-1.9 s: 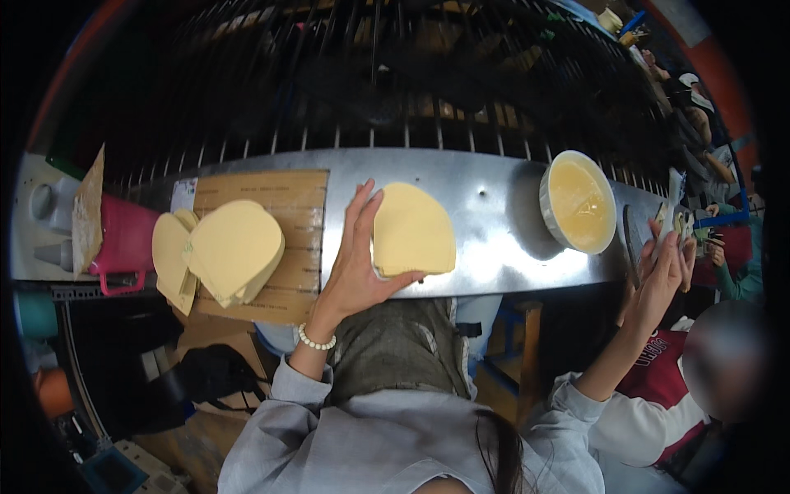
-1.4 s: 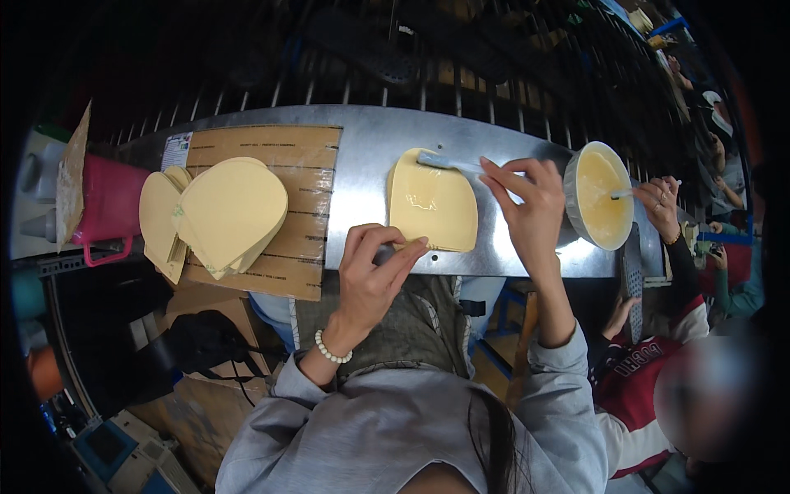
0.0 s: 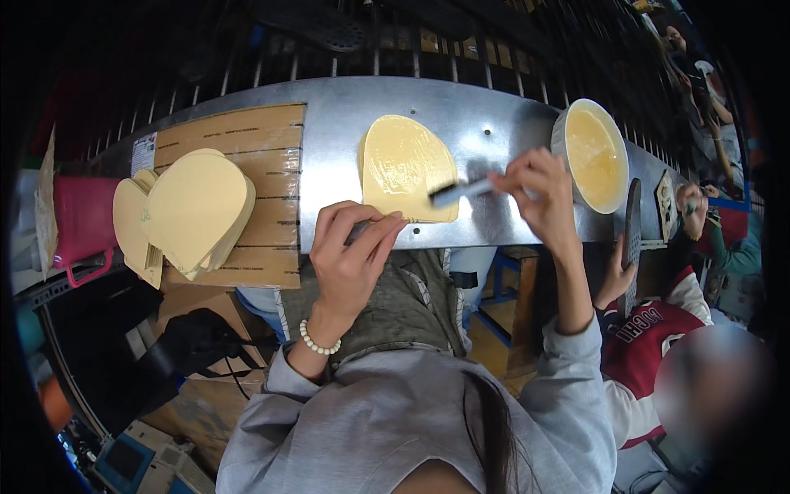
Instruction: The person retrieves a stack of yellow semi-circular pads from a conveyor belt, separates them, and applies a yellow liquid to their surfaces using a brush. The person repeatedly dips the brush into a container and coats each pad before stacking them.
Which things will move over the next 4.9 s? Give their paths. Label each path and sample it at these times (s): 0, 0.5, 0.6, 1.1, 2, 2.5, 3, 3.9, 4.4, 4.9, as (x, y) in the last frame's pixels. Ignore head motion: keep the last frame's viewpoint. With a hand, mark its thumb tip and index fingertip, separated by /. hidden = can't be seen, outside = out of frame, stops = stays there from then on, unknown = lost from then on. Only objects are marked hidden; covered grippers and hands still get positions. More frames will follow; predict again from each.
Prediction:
light blue toothbrush with dark bristles: (475, 188) (456, 223) (473, 184) (433, 224) (410, 244) (530, 200) (479, 161) (475, 151) (576, 172) (642, 191)
yellow semi-circular pad: (409, 172) (409, 172) (409, 172) (409, 172) (409, 172) (413, 177) (226, 74) (174, 42) (169, 72) (152, 73)
left hand: (395, 229)/(395, 213) (377, 225)/(379, 213) (374, 222)/(373, 211) (335, 208)/(324, 183) (320, 144)/(321, 51) (384, 228)/(421, 109) (221, 144)/outside (184, 66)/(145, 26) (181, 86)/(158, 63) outside
right hand: (498, 188)/(495, 176) (496, 211)/(498, 210) (502, 210)/(499, 203) (477, 235)/(473, 220) (448, 251)/(446, 235) (531, 231)/(536, 217) (492, 198)/(499, 172) (499, 169)/(502, 140) (579, 193)/(585, 168) (651, 227)/(654, 211)

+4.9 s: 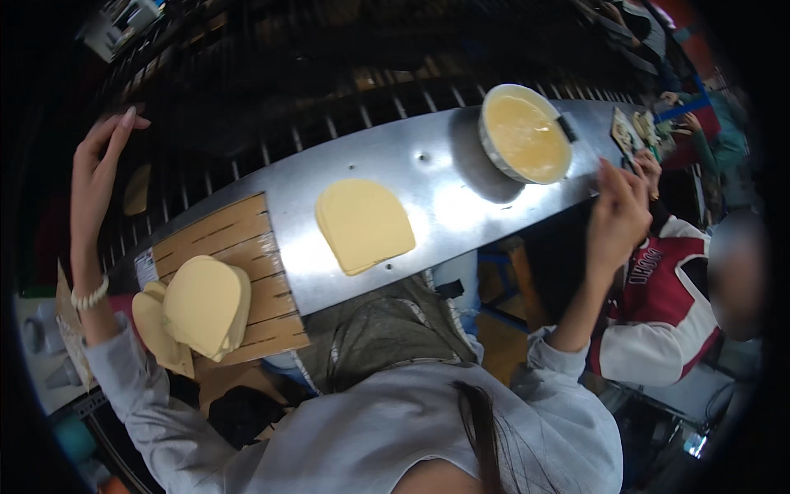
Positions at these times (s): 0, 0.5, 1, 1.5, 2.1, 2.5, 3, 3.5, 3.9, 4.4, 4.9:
light blue toothbrush with dark bristles: (584, 148) (582, 138) (593, 175) (591, 143) (399, 230) (372, 221) (389, 167) (431, 233) (439, 251) (399, 249) (423, 243)
left hand: (121, 132)/(136, 128) (371, 294)/(330, 175) (373, 281)/(342, 176) (352, 281)/(342, 262) (370, 286)/(368, 265) (371, 287)/(367, 262) (367, 273)/(361, 262) (361, 273)/(354, 264) (357, 275)/(351, 264) (294, 313)/(291, 301) (281, 311)/(254, 288)
right hand: (606, 178)/(603, 162) (594, 160)/(592, 149) (610, 179)/(614, 173) (600, 156)/(581, 168) (420, 211)/(414, 209) (390, 199)/(377, 197) (418, 171)/(409, 162) (443, 208)/(440, 204) (458, 225)/(452, 218) (430, 264)/(428, 260) (438, 266)/(440, 266)

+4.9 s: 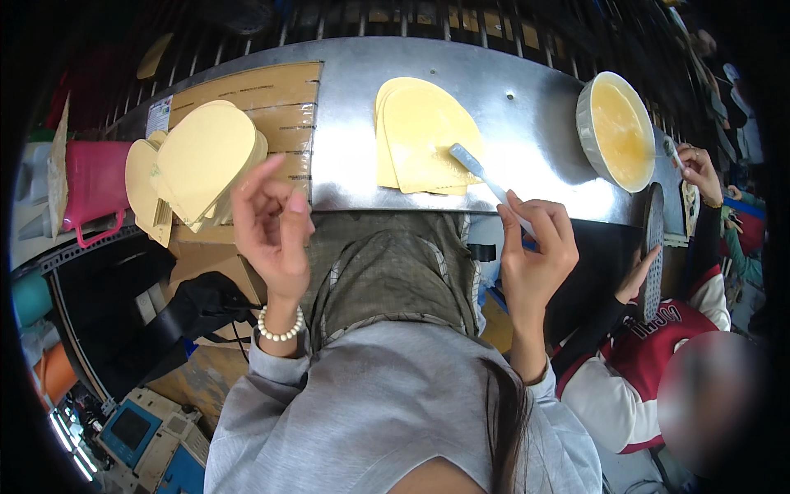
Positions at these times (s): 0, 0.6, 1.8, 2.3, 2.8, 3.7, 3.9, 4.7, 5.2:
light blue toothbrush with dark bristles: (489, 183) (463, 195) (501, 149) (604, 171) (649, 208) (656, 175) (690, 206) (473, 129) (450, 128)
yellow semi-circular pad: (432, 136) (422, 146) (436, 122) (219, 1) (204, 24) stops
yellow semi-circular pad: hidden hidden hidden (416, 141) (416, 141) (436, 129) (441, 129) (427, 130) (427, 130)
left hand: (299, 194)/(278, 156) (406, 201)/(374, 85) (424, 191)/(437, 38) (236, 29)/outside outside (420, 191)/(451, 66) (438, 192)/(441, 67) (413, 201)/(425, 177) (404, 200)/(417, 173)
right hand: (495, 215)/(498, 215) (485, 213)/(490, 195) (445, 209)/(491, 146) (542, 195)/(572, 167) (657, 224)/(657, 213) (670, 200)/(668, 202) (692, 222)/(697, 219) (501, 137)/(499, 116) (477, 122)/(468, 107)

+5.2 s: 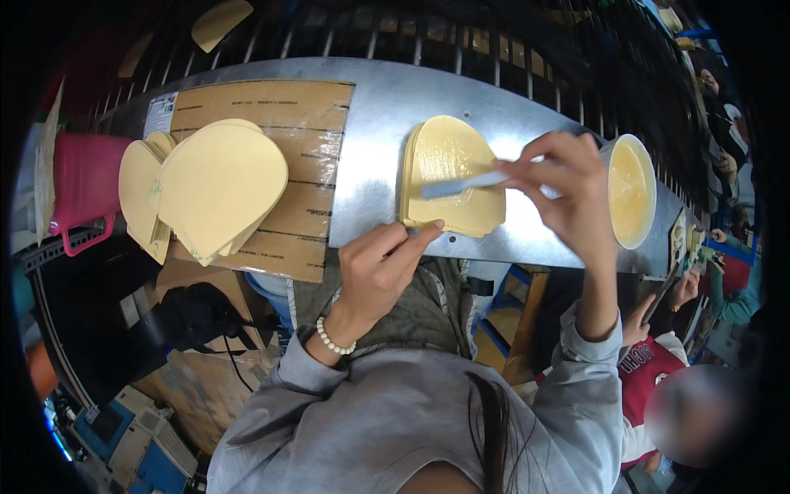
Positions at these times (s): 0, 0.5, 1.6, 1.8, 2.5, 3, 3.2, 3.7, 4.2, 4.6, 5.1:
light blue toothbrush with dark bristles: (479, 182) (490, 134) (516, 201) (484, 238) (448, 241) (429, 241) (433, 258) (516, 245) (527, 231) (555, 238) (595, 238)
yellow semi-circular pad: (454, 177) (454, 177) (454, 177) (454, 177) (447, 187) (447, 187) (447, 189) (441, 226) (433, 220) (439, 242) outside
left hand: (419, 242)/(439, 220) (418, 236)/(432, 217) (422, 235)/(427, 220) (417, 231)/(397, 204) (353, 247)/(346, 206) (358, 250)/(360, 198) (360, 251)/(364, 198) (372, 257)/(360, 192) (443, 295)/(383, 209) (385, 260)/(412, 243) outside
right hand: (505, 179)/(500, 165) (513, 147)/(513, 136) (535, 230)/(537, 220) (508, 250)/(516, 245) (468, 258)/(476, 247) (449, 262)/(454, 246) (454, 273)/(461, 259) (510, 273)/(521, 257) (475, 242)/(485, 227) (525, 249)/(501, 232) (562, 238)/(546, 227)

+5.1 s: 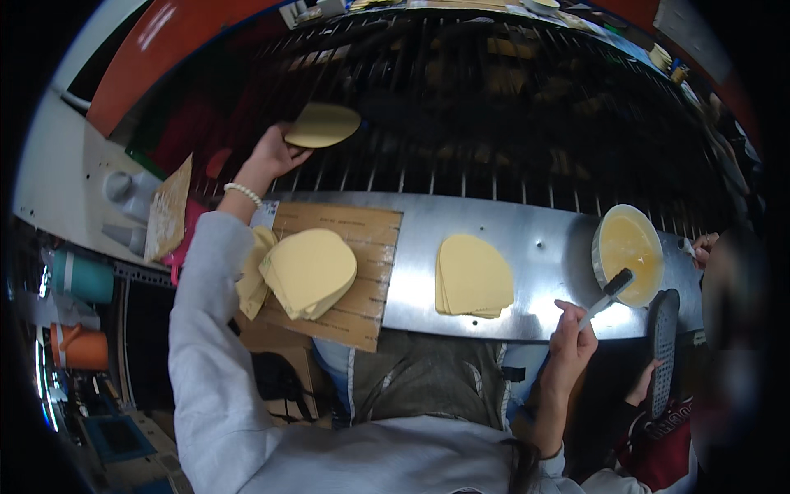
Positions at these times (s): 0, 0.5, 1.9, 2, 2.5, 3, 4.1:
light blue toothbrush with dark bristles: (600, 305) (611, 304) (712, 303) (719, 292) (639, 257) (497, 301) (516, 229)
yellow semi-circular pad: (321, 126) (336, 139) (331, 147) stops
left hand: (291, 124)/(303, 123) (311, 126)/(309, 117) (440, 316)/(495, 257) (445, 316)/(496, 252) (452, 313)/(434, 293) (435, 308)/(435, 307) (436, 307)/(434, 310)
right hand: (569, 312)/(556, 305) (587, 324)/(586, 311) (711, 320)/(720, 314) (714, 315)/(718, 312) (641, 274)/(637, 262) (518, 300)/(507, 294) (533, 243)/(534, 235)

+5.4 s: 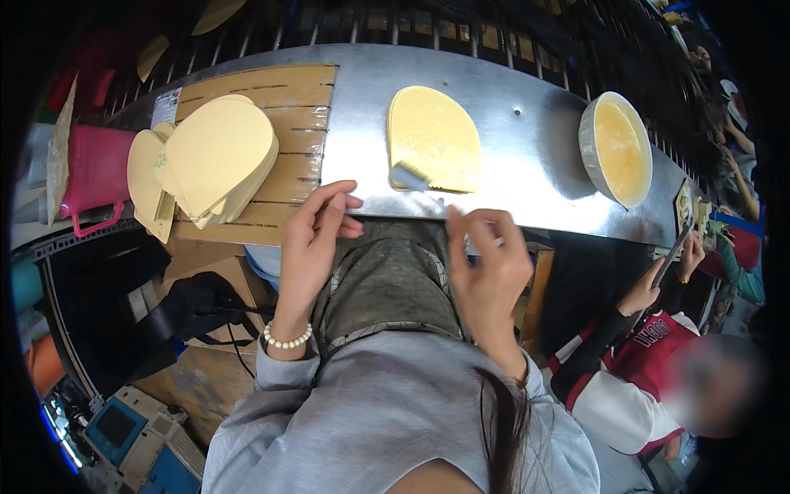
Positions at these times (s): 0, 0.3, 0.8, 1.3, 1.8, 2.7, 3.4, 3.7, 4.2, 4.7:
light blue toothbrush with dark bristles: (438, 198) (424, 195) (522, 172) (535, 183) (542, 155) (643, 186) (656, 220) (704, 176) (479, 119) (471, 77)
yellow semi-circular pad: (434, 141) (434, 141) (434, 141) (426, 149) outside outside stops
left hand: (338, 195)/(353, 185) (321, 220)/(328, 191) (388, 220)/(341, 134) (397, 202)/(442, 80) (284, 5)/outside (285, 94)/outside (409, 176)/(382, 119) (385, 191)/(384, 174) (407, 194)/(391, 169) (398, 193)/(356, 172)
right hand: (456, 225)/(456, 213) (448, 230)/(444, 215) (498, 213)/(518, 186) (487, 218)/(513, 183) (503, 190)/(517, 165) (652, 206)/(652, 192) (667, 233)/(673, 228) (692, 209)/(687, 199) (505, 132)/(502, 115) (490, 94)/(488, 75)

